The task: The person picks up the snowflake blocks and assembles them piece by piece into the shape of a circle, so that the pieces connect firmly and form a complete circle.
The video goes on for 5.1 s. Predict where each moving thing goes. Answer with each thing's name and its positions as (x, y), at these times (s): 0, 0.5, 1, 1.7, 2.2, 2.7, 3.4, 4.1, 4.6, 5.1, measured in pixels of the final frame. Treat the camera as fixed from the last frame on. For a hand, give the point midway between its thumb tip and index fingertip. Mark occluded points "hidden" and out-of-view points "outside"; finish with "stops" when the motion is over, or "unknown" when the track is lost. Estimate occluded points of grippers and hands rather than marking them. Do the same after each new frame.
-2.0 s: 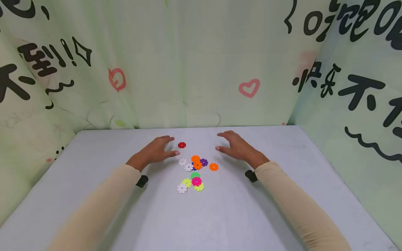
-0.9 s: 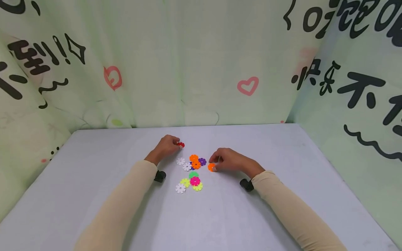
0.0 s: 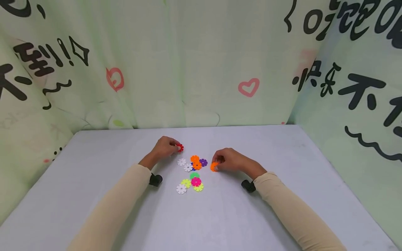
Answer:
red snowflake block: (180, 148) (185, 150) (188, 154) (190, 161) (188, 163) (189, 164) (187, 164) (183, 163) stops
orange snowflake block: (214, 167) (212, 161) (206, 157) (199, 158) (195, 161) (194, 161) (192, 161) (188, 159) stops
left hand: (187, 147) (191, 147) (193, 150) (197, 156) (196, 159) (196, 158) (194, 158) (191, 157) stops
right hand: (221, 166) (218, 159) (212, 156) (207, 156) (205, 160) (203, 161) (209, 158) (202, 161) (204, 164) (208, 157)

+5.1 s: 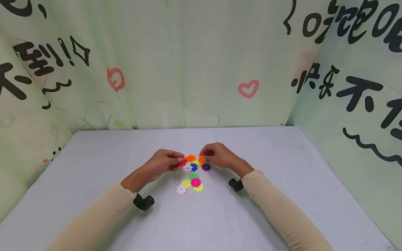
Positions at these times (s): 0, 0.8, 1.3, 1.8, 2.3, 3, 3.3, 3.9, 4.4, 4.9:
red snowflake block: (182, 164) (183, 166) (184, 167) (183, 164) (183, 164) (181, 166) (180, 167) (174, 165) (174, 167) (174, 171)
orange snowflake block: (187, 160) (189, 161) (189, 161) (189, 159) (189, 159) (188, 160) (186, 163) (180, 160) (178, 161) (178, 163)
orange snowflake block: (202, 160) (198, 159) (197, 159) (196, 157) (196, 157) (194, 155) (192, 157) (185, 154) stops
right hand: (208, 157) (204, 155) (203, 155) (203, 153) (202, 155) (202, 153) (199, 155) (211, 160) (210, 165) (211, 166)

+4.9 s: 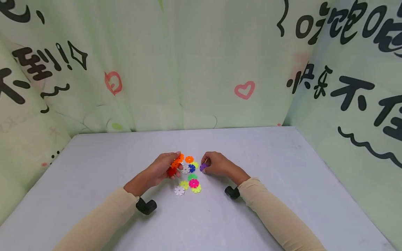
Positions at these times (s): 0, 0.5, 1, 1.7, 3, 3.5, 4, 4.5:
orange snowflake block: (180, 158) (180, 161) (180, 163) (183, 164) (182, 164) (182, 164) (177, 166) (177, 167)
purple snowflake block: (203, 167) (202, 167) (196, 161) (190, 160) (186, 161) (188, 159) (183, 161) (182, 162)
right hand: (208, 167) (206, 164) (202, 159) (198, 158) (195, 162) (197, 162) (197, 163) (197, 166)

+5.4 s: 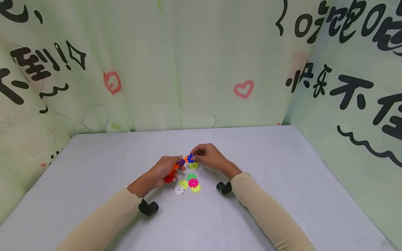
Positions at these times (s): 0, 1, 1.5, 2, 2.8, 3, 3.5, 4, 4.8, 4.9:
blue snowflake block: (191, 158) (185, 157) (186, 155) (185, 156) (182, 159) (182, 160) (180, 161) stops

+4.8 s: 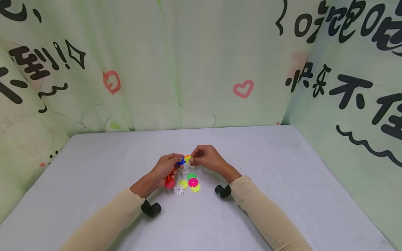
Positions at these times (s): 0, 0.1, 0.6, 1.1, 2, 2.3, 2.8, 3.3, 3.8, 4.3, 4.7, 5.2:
red snowflake block: (170, 183) (169, 183) (169, 184) (172, 189) (172, 192) (174, 193) (174, 194) (175, 193) (175, 194) (178, 194) (179, 195) (175, 194)
orange snowflake block: (170, 178) (170, 178) (170, 179) (172, 182) (169, 184) (170, 186) (170, 186) (171, 186) (172, 186) (175, 187) (175, 187) (172, 187)
orange snowflake block: (173, 173) (173, 173) (173, 174) (173, 175) (168, 177) (168, 179) stops
blue snowflake block: (181, 162) (180, 163) (181, 162) (179, 165) (175, 166) (174, 167) (175, 167) stops
yellow snowflake block: (188, 160) (187, 161) (187, 161) (185, 161) (179, 161) (179, 161) (179, 162) (180, 162) (181, 162) stops
pink snowflake block: (193, 183) (193, 183) (193, 183) (193, 183) (192, 182) (192, 180) (193, 175) (195, 172) (192, 158) (191, 158) (189, 159) (187, 161)
right hand: (196, 159) (197, 160) (196, 161) (195, 160) (196, 178) (197, 178) (197, 174) (199, 168) (199, 155) (198, 154) (196, 155) (195, 158)

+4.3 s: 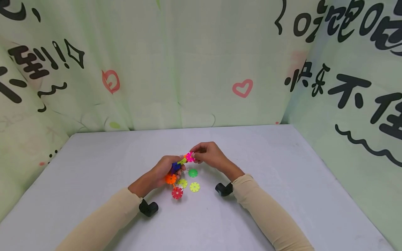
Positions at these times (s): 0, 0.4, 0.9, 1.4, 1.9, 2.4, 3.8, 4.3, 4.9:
purple snowflake block: (173, 170) (174, 171) (172, 172) (173, 174) (168, 173) (168, 173) (166, 177) (167, 177) hidden
blue snowflake block: (177, 167) (177, 168) (175, 169) (176, 171) (171, 169) (171, 169) (169, 172) (170, 172) hidden
yellow snowflake block: (182, 162) (182, 162) (181, 164) (181, 166) (175, 164) stops
pink snowflake block: (190, 157) (188, 158) (186, 161) (186, 162) (181, 160) (180, 159) (178, 163) stops
green snowflake block: (193, 173) (193, 173) (193, 173) (193, 173) (193, 173) (193, 173) (190, 163) (188, 161) (185, 162)
right hand: (197, 153) (196, 155) (194, 157) (196, 160) (197, 161) (200, 168) (197, 159) (195, 158) (194, 162)

